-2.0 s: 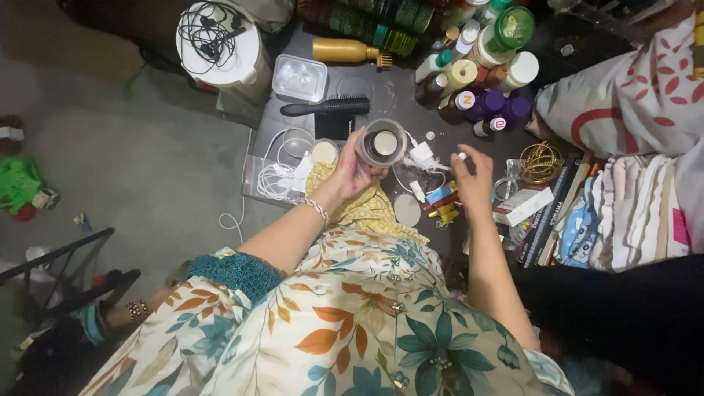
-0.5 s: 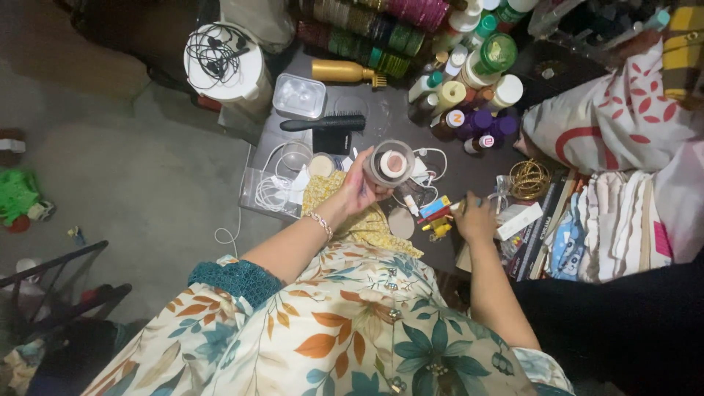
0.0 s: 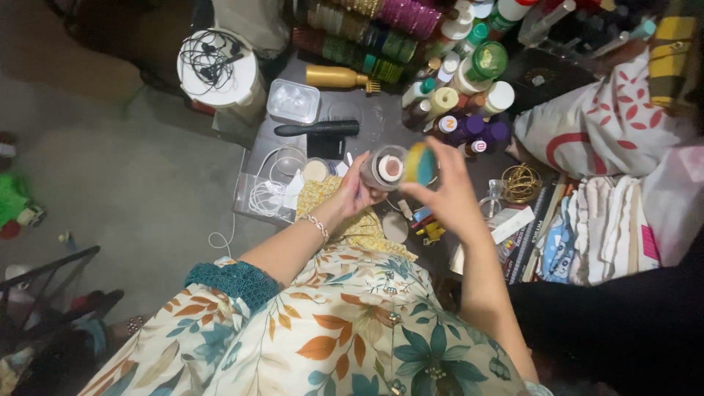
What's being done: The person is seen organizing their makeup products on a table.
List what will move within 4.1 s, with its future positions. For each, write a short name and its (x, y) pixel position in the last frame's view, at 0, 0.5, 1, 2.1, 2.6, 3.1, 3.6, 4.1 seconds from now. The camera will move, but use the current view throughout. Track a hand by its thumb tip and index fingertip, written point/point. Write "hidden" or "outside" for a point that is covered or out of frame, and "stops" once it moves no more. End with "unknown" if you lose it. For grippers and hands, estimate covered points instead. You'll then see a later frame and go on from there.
clear plastic jar: (384, 169) (384, 179) (397, 175) (421, 176) (551, 110) (527, 119) (519, 121) (519, 121)
teal and yellow jar lid: (420, 165) (406, 178) (426, 178) (454, 180) (569, 113) (541, 110) (532, 113) (532, 113)
left hand: (367, 149)/(388, 168) (381, 158)/(385, 180) (382, 155)/(397, 174) (402, 155)/(418, 170) (418, 162)/(427, 170) (410, 164)/(419, 171) (391, 167)/(400, 171) (359, 162)/(361, 161)
right hand: (407, 188)/(433, 140) (394, 206)/(389, 164) (435, 175)/(447, 168) (439, 178)/(463, 163) (548, 122)/(597, 96) (526, 121)/(561, 94) (521, 154)/(523, 139) (363, 217)/(363, 184)

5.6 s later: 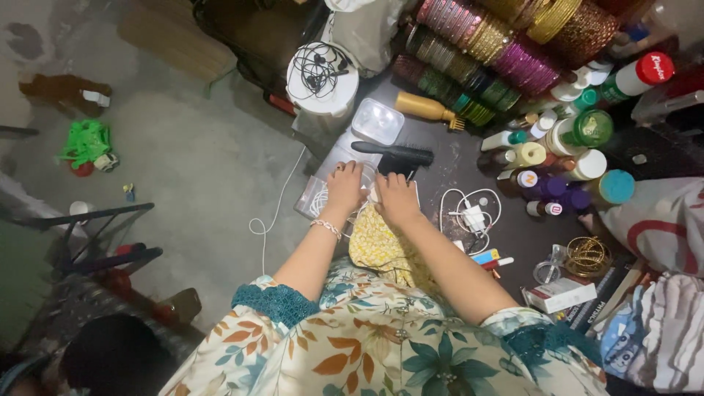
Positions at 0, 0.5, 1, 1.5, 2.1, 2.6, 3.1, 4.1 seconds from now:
round clear powder compact: (374, 192) (409, 194) (423, 199) (439, 201) (469, 195) (476, 193) (490, 197) (499, 202)
left hand: (365, 195)/(361, 165) (368, 150)/(353, 152) (397, 158)/(413, 178) (430, 154)/(460, 183) (453, 143)/(492, 176) (454, 139)/(495, 167) (468, 136)/(517, 174) (476, 140)/(534, 180)
right hand: (377, 208)/(379, 176) (403, 207)/(419, 188) (413, 210)/(442, 190) (433, 226)/(459, 191) (448, 227)/(482, 198) (510, 261)/(501, 225) (477, 279)/(470, 238) (522, 257)/(518, 216)

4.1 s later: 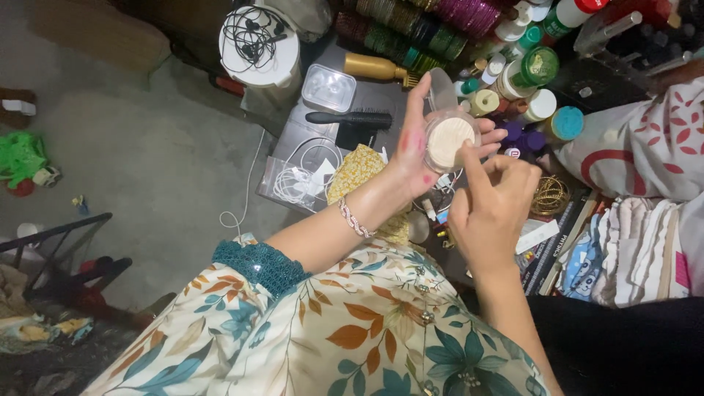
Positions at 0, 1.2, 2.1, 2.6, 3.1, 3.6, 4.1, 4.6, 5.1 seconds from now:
round clear powder compact: (450, 142) (434, 101) (435, 105) (453, 123) (464, 137) (461, 135) (441, 111) (419, 65) (426, 66)
left hand: (418, 79)/(479, 114) (383, 50)/(458, 71) (385, 52)/(460, 74) (410, 46)/(483, 75) (422, 63)/(494, 88) (417, 59)/(494, 81) (384, 49)/(454, 69) (345, 11)/outside (356, 16)/(456, 11)
right hand: (473, 188)/(463, 146) (401, 224)/(375, 195) (446, 198)/(439, 155) (460, 174)/(474, 136) (471, 156)/(602, 110) (470, 153)/(606, 103) (536, 193)/(558, 112) (513, 207)/(399, 155) (380, 206)/(483, 127)

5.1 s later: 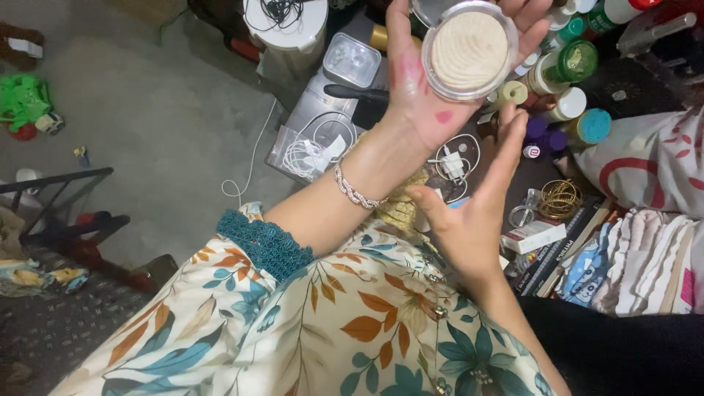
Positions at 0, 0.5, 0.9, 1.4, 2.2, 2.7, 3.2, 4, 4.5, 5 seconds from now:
round clear powder compact: (469, 51) (473, 53) (474, 59) (473, 153) (527, 122) (500, 144) (465, 139) (483, 141) (484, 142) (444, 158)
left hand: outside outside (410, 2)/(522, 13) (479, 82)/(537, 90) (519, 138)/(521, 122) (507, 184)/(486, 175) (428, 80)/(492, 97) (474, 81)/(531, 94) (463, 88)/(518, 91) (438, 164)/(443, 159)
right hand: (403, 194)/(523, 122) (404, 183)/(532, 118) (388, 196)/(500, 116) (592, 152)/(595, 106) (536, 140)/(561, 106) (513, 166)/(511, 152) (470, 164)/(515, 134) (449, 175)/(502, 126) (453, 171)/(505, 122) (455, 168)/(464, 147)

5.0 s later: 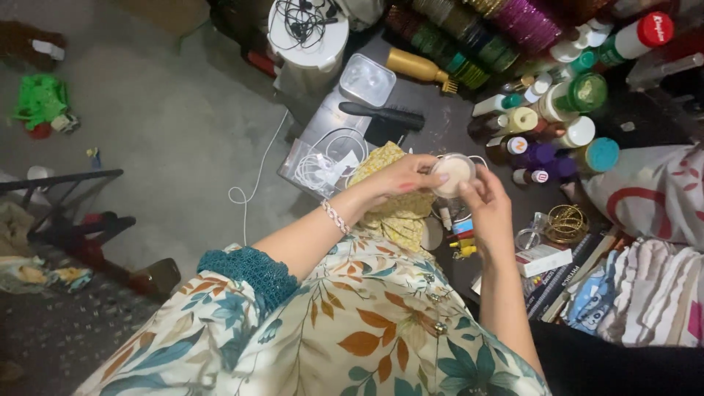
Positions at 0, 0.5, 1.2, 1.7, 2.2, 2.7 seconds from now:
round clear powder compact: (452, 175) (449, 180) (451, 194) (496, 186) (536, 203) (553, 191)
black rectangular makeup case: (385, 132) (381, 129) (400, 139) (457, 153) (517, 180) hidden
left hand: (446, 180)/(451, 176) (371, 137)/(361, 119) (382, 143)/(387, 127) (421, 170)/(425, 158) (477, 186)/(491, 168) (528, 163)/(526, 160)
right hand: (462, 184)/(472, 164) (460, 190)/(455, 186) (462, 202)/(457, 202) (511, 197)/(499, 183) (565, 206)/(552, 188) (585, 190)/(574, 182)

